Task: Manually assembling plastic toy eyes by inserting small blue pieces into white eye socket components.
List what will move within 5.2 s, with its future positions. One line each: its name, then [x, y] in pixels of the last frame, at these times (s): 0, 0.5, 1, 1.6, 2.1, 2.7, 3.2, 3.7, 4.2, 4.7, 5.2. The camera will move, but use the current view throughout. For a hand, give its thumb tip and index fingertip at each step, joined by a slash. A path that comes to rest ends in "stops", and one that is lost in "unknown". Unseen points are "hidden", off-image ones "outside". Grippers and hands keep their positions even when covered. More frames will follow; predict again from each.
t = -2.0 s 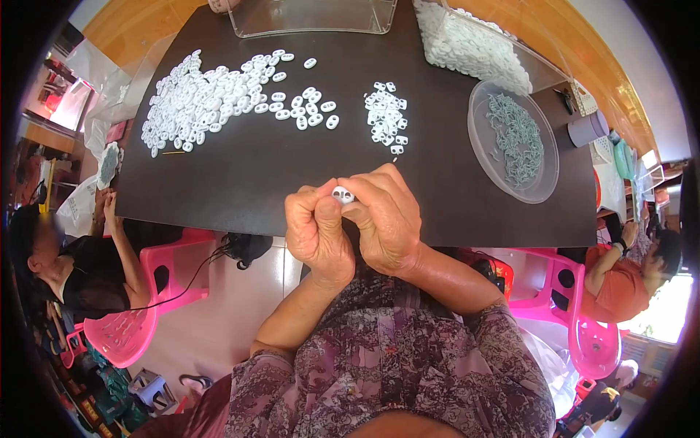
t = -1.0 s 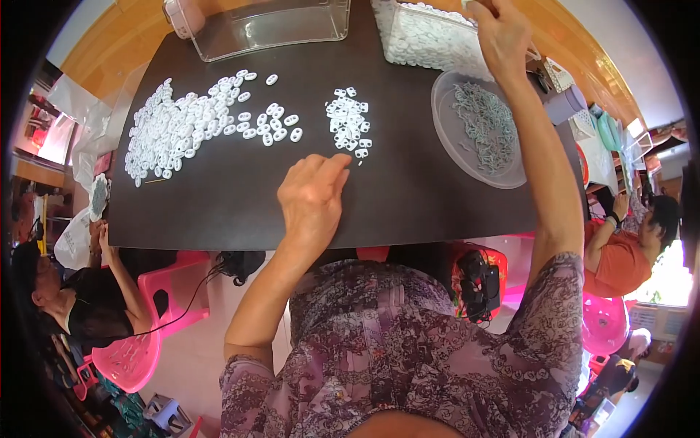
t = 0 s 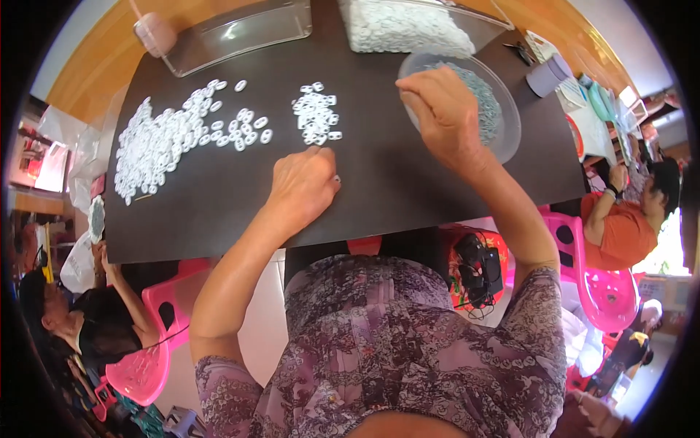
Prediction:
white rectangular two-hole piece: [337, 178] [366, 231] [356, 215] [325, 190] [316, 191] [312, 192] [311, 195] [303, 192] [288, 189] [279, 187] [272, 188]
small blue plastic insert: hidden hidden hidden [338, 189] [329, 191] [325, 193] [322, 196] [312, 192] [303, 189] [293, 185] hidden
left hand: [330, 182]/[325, 173] [364, 237]/[366, 226] [360, 222]/[359, 214] [330, 191]/[330, 184] [321, 191]/[324, 186] [313, 190]/[319, 188] [313, 192]/[320, 192] [309, 192]/[312, 191] [295, 189]/[298, 185] [284, 186]/[289, 182] [277, 187]/[281, 183]
right hand: [412, 93]/[408, 83] [450, 129]/[450, 123] [447, 128]/[448, 128] [352, 191]/[346, 183] [337, 193]/[336, 183] [332, 193]/[329, 184] [329, 197]/[327, 188] [320, 192]/[318, 180] [307, 185]/[305, 174] [301, 183]/[297, 181] [296, 182]/[292, 182]

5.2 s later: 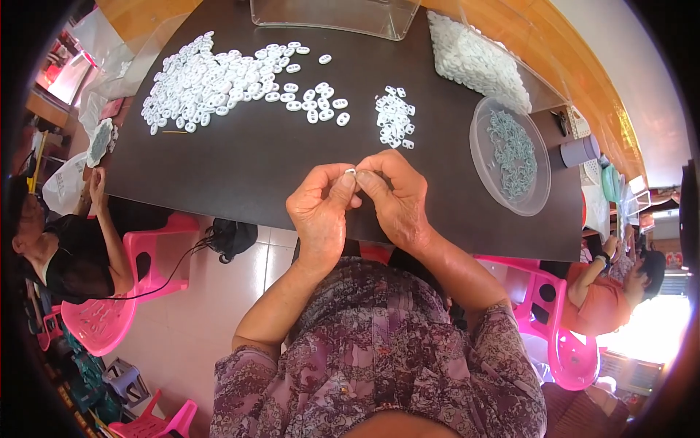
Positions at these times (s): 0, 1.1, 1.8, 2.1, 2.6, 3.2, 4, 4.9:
white rectangular two-hole piece: [350, 172] [331, 170] [330, 161] [333, 164] [348, 172] [351, 174] [355, 175] [374, 180]
small blue plastic insert: hidden [341, 169] [339, 160] [344, 162] [358, 170] [359, 175] hidden hidden
white oval eye socket: [342, 118] [345, 129] [348, 163] [357, 166] [368, 165] [366, 165] [361, 170] [374, 171]
left hand: [349, 173]/[353, 170] [329, 170]/[332, 165] [327, 161]/[332, 159] [330, 163]/[335, 159] [348, 175]/[348, 162] [352, 178]/[351, 167] [359, 176]/[355, 162] [366, 171]/[367, 157]
right hand: [365, 174]/[362, 172] [353, 131]/[350, 120] [351, 153]/[342, 158] [359, 165]/[350, 158] [375, 163]/[368, 154] [374, 164]/[368, 157] [374, 171]/[368, 167] [381, 186]/[378, 165]

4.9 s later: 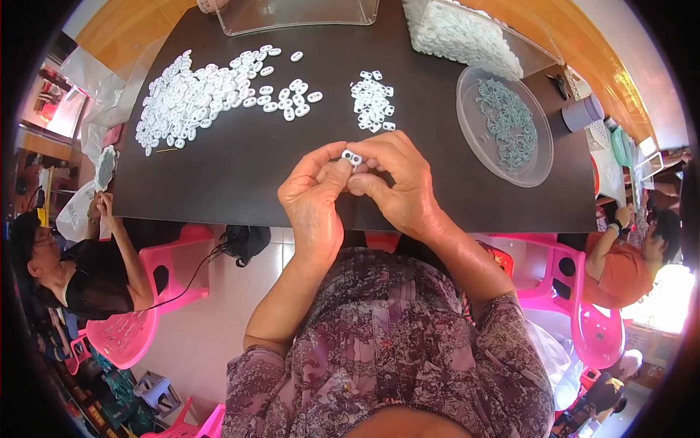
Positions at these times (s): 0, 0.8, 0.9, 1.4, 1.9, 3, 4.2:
white rectangular two-hole piece: [353, 166] [393, 183] [397, 187] [404, 207] [398, 208] [389, 208] hidden
white oval eye socket: [351, 158] [394, 173] [397, 177] [403, 193] [398, 197] [389, 201] [391, 203]
left hand: [343, 158]/[344, 144] [384, 172]/[384, 159] [389, 177]/[388, 161] [402, 198]/[397, 179] [388, 202]/[382, 182] [378, 207]/[378, 189] [380, 207]/[376, 198]
right hand: [363, 172]/[354, 151] [397, 185]/[400, 164] [399, 192]/[405, 170] [413, 197]/[409, 183] [398, 213]/[406, 185] [387, 212]/[400, 193] [389, 207]/[400, 194]

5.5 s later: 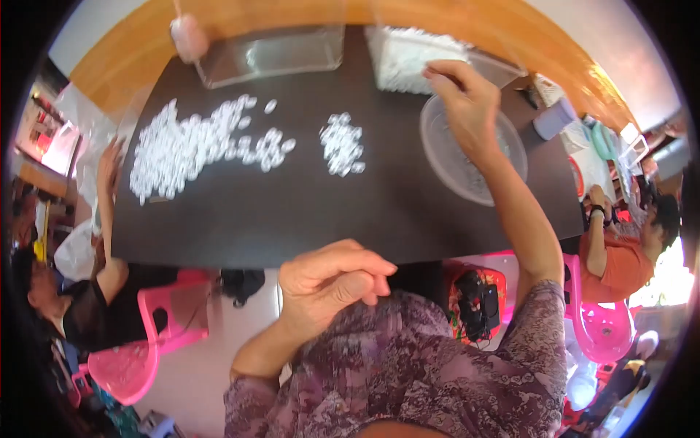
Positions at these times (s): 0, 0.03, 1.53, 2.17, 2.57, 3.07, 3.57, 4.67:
small blue plastic insert: hidden hidden hidden hidden hidden hidden [420, 183] [385, 212]
left hand: [373, 277]/[383, 269] [375, 295]/[389, 286] [523, 418]/[538, 379] [394, 262]/[384, 268] [410, 233]/[407, 221] [409, 213]/[407, 215] [294, 191]/[347, 206] [410, 276]/[414, 256]
right hand: [431, 73]/[429, 64] [437, 87]/[434, 78] [502, 202]/[499, 194] [453, 162]/[455, 159] [461, 170]/[460, 162] [463, 165]/[461, 154] [427, 184]/[423, 176] [399, 201]/[395, 200]

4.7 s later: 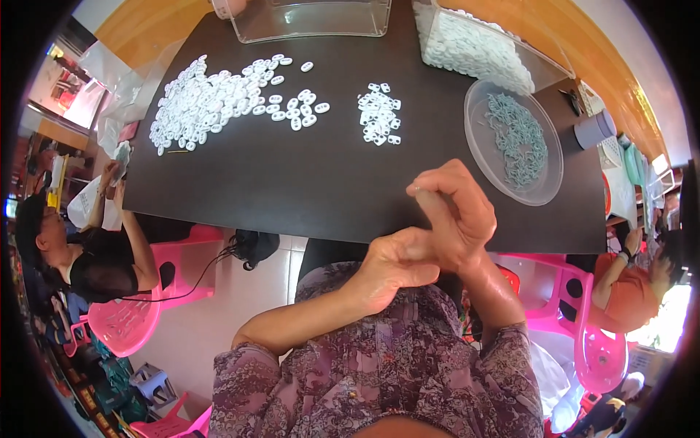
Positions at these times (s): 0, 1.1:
left hand: [431, 263]/[438, 242] [360, 145]/[361, 136]

